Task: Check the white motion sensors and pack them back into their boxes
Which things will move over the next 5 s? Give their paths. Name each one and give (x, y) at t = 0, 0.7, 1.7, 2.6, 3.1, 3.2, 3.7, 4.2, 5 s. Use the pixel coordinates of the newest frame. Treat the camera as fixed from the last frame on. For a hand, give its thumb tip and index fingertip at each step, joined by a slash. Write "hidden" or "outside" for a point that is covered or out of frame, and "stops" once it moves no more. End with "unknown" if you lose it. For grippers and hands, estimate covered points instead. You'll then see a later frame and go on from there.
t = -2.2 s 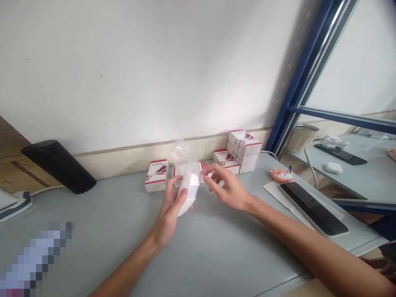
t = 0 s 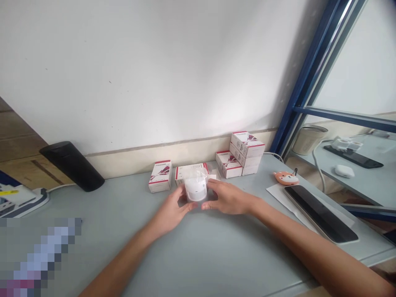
clear plastic bag: (196, 177) (193, 184) stops
right hand: (200, 207)/(202, 195) (217, 177)/(208, 159) (220, 185)/(201, 162) (208, 177)/(225, 187) (207, 181)/(223, 189) (207, 180)/(224, 188) (207, 178)/(207, 179) (210, 177)/(205, 162) (209, 176)/(202, 163)

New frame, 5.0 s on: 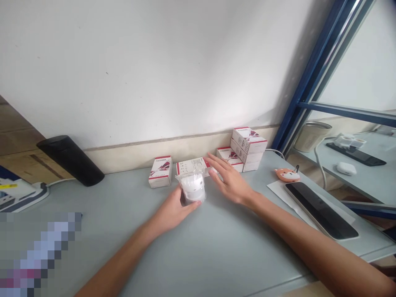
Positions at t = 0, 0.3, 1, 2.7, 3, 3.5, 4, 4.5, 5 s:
white motion sensor: (193, 188) (192, 187) (186, 179) (227, 141) (217, 143) (204, 146) (217, 138) (227, 166) (224, 167)
clear plastic bag: (192, 181) (190, 180) (183, 176) (223, 137) (214, 139) (201, 143) (214, 135) (221, 167) (219, 166)
red and white sensor box: (191, 167) (191, 167) (191, 167) hidden (208, 171) (198, 175) (200, 178) (195, 183) (196, 180)
left hand: (200, 200)/(194, 183) (200, 197)/(194, 182) (181, 176)/(189, 169) unknown
right hand: (210, 172)/(203, 159) (207, 177)/(200, 163) (202, 185)/(197, 178) (233, 146)/(234, 142) (224, 156)/(225, 150) (220, 163)/(220, 163) (232, 156)/(232, 157) (252, 160)/(243, 165) (248, 160)/(238, 164)

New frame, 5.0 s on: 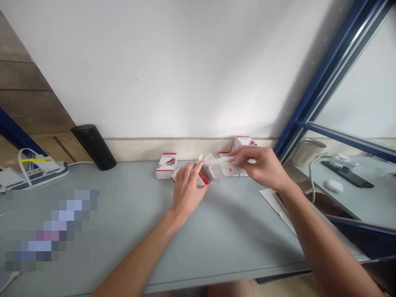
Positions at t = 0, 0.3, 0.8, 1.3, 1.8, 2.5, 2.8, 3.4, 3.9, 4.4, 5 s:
white motion sensor: (223, 168) (210, 171) hidden hidden hidden hidden hidden hidden hidden hidden hidden
clear plastic bag: (218, 167) (210, 168) hidden hidden hidden hidden hidden hidden hidden hidden hidden
left hand: (205, 180)/(205, 163) (206, 181)/(206, 164) (209, 182)/(207, 169) (211, 183)/(210, 165) (203, 181)/(205, 165) (201, 174)/(200, 168) (209, 179)/(198, 163) (210, 181)/(192, 164) (208, 183)/(196, 167) (208, 188)/(201, 162) (195, 168)/(198, 166)
right hand: (243, 165)/(234, 168) (217, 167)/(211, 168) (217, 171)/(208, 176) (221, 172)/(209, 179) (214, 176)/(204, 184) (210, 166)/(218, 150) (209, 170)/(213, 152) (203, 181)/(194, 168) (203, 178)/(194, 168) (219, 164)/(210, 161) (206, 177)/(207, 157)

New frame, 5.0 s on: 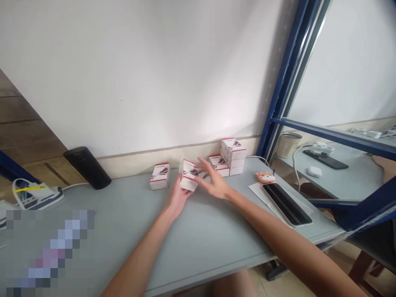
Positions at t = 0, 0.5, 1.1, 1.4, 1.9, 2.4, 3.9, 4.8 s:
red and white sensor box: (190, 175) (186, 178) (172, 172) stops
red and white sensor box: (218, 166) (218, 166) (218, 166) (215, 163) (205, 164) (190, 173) (192, 180) (189, 181)
left hand: (185, 173)/(190, 171) (167, 179)/(165, 173) (164, 184)/(169, 175) (172, 183)/(177, 175) (198, 188)/(200, 183) (196, 187)/(185, 171) (197, 192)/(193, 181) (198, 191)/(184, 169)
right hand: (196, 180)/(196, 161) (196, 187)/(189, 178) (191, 181)/(183, 169) (212, 175)/(209, 163) (208, 167)/(207, 164) (195, 174)/(199, 159) (213, 161)/(206, 162) (203, 173)/(202, 176)

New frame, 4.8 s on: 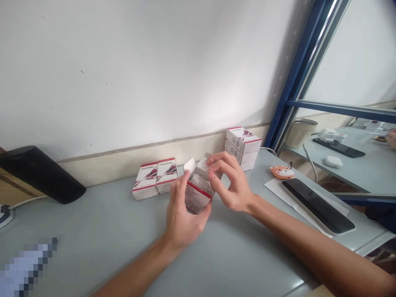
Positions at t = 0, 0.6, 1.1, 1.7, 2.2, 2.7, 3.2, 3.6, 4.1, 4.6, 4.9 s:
red and white sensor box: (198, 190) (187, 186) (190, 189) (189, 189) (189, 185) (171, 173) (210, 170) (196, 171) stops
white motion sensor: hidden hidden hidden (200, 168) (203, 168) (228, 145) (243, 136) (199, 179) (191, 191) (186, 195) (184, 195)
clear plastic bag: hidden hidden hidden (201, 164) (204, 164) (227, 145) (242, 137) (205, 171) (218, 163) (219, 166) (215, 162)
left hand: (205, 198)/(186, 170) (200, 189)/(172, 165) unknown
right hand: (216, 175)/(213, 179) (208, 183)/(198, 178) (210, 181)/(199, 179) (208, 177)/(205, 181) (207, 164)/(203, 165) (236, 140)/(231, 139) (260, 138)/(258, 133) (212, 160)/(210, 160) (227, 148)/(228, 151) (209, 151)/(207, 138) (200, 169)/(199, 167)

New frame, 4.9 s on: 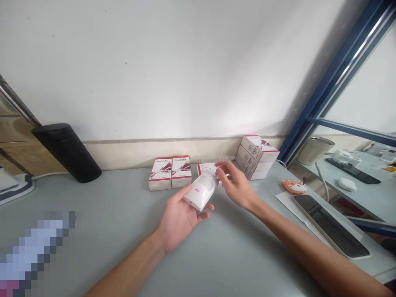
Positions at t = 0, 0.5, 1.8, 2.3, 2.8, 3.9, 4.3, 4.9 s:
white motion sensor: (201, 191) (208, 198) (203, 204) (206, 203) (202, 201) (197, 196) (183, 183) (195, 190)
clear plastic bag: (228, 163) (228, 163) (228, 163) (228, 163) (228, 163) (228, 163) (223, 164) (217, 166)
left hand: (195, 186)/(204, 186) (200, 191)/(211, 189) (195, 193)/(209, 210) (193, 194)/(210, 202) (192, 195)/(208, 196) (190, 190)/(204, 192) (179, 182)/(188, 175) (188, 186)/(199, 183)
right hand: (218, 169)/(215, 167) (221, 172)/(217, 181) (288, 136)/(287, 142) (280, 136)/(280, 130) (268, 146)/(279, 129) (221, 189)/(211, 174) (220, 159)/(216, 155) (228, 167)/(225, 170)

